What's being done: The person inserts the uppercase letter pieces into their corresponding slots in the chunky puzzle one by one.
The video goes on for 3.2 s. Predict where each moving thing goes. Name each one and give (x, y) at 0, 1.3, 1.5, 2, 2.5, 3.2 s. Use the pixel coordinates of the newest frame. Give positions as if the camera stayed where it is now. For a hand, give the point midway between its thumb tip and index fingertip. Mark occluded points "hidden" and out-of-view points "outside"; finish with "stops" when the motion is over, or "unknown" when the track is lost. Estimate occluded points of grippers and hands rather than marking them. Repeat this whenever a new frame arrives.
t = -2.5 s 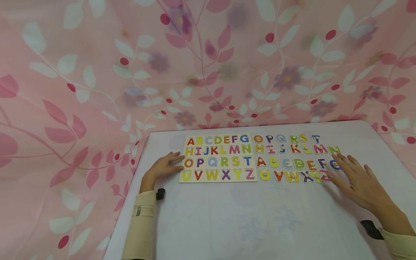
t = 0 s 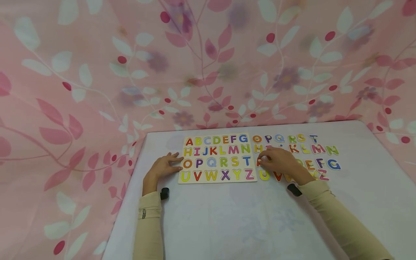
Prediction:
red letter A piece: (260, 162) (216, 146) (207, 143) (189, 142) stops
right hand: (258, 162) (213, 148) (203, 144) (188, 140) stops

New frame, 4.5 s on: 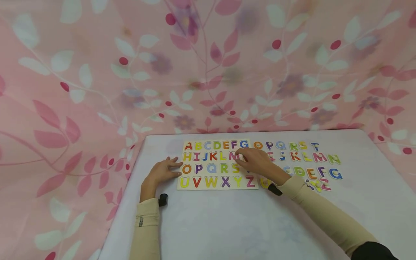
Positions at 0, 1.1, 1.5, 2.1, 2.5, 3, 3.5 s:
yellow letter B piece: hidden (274, 169) (273, 169) (244, 154) (223, 149) (202, 145) (198, 146)
right hand: (235, 160) (272, 171) (272, 170) (241, 155) (219, 149) (201, 145) (195, 145)

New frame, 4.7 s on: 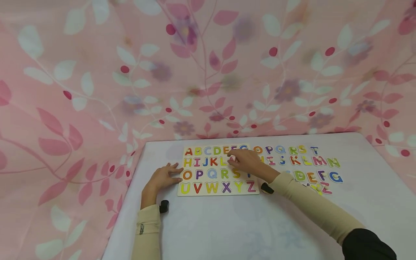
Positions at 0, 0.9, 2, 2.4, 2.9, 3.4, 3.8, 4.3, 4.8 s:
light blue letter C piece: (287, 174) hidden (286, 174) (269, 165) (237, 157) (217, 150) (208, 150) stops
right hand: (226, 160) (273, 172) (285, 175) (269, 167) (236, 159) (217, 150) (208, 148) stops

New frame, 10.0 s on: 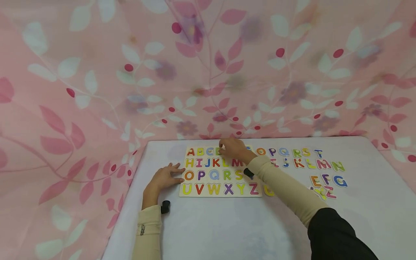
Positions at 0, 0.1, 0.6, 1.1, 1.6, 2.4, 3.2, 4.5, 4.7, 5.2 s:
orange letter E piece: (315, 181) (315, 181) (315, 181) hidden hidden (312, 179) (260, 154) (228, 151) stops
right hand: (219, 150) (221, 150) (245, 156) (280, 166) (304, 176) (311, 181) (257, 156) (227, 151) (228, 149) (252, 153)

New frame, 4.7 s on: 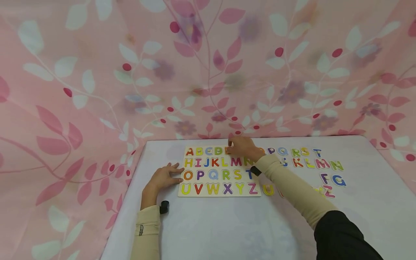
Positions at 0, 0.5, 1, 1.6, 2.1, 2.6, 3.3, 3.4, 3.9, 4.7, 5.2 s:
purple letter F piece: (324, 178) (324, 178) hidden hidden (326, 178) (309, 168) (262, 151) (256, 151) (239, 149) stops
right hand: (227, 149) (251, 153) (285, 161) (315, 174) (325, 182) (307, 171) (260, 153) (255, 152) (238, 149) (233, 151) (241, 148)

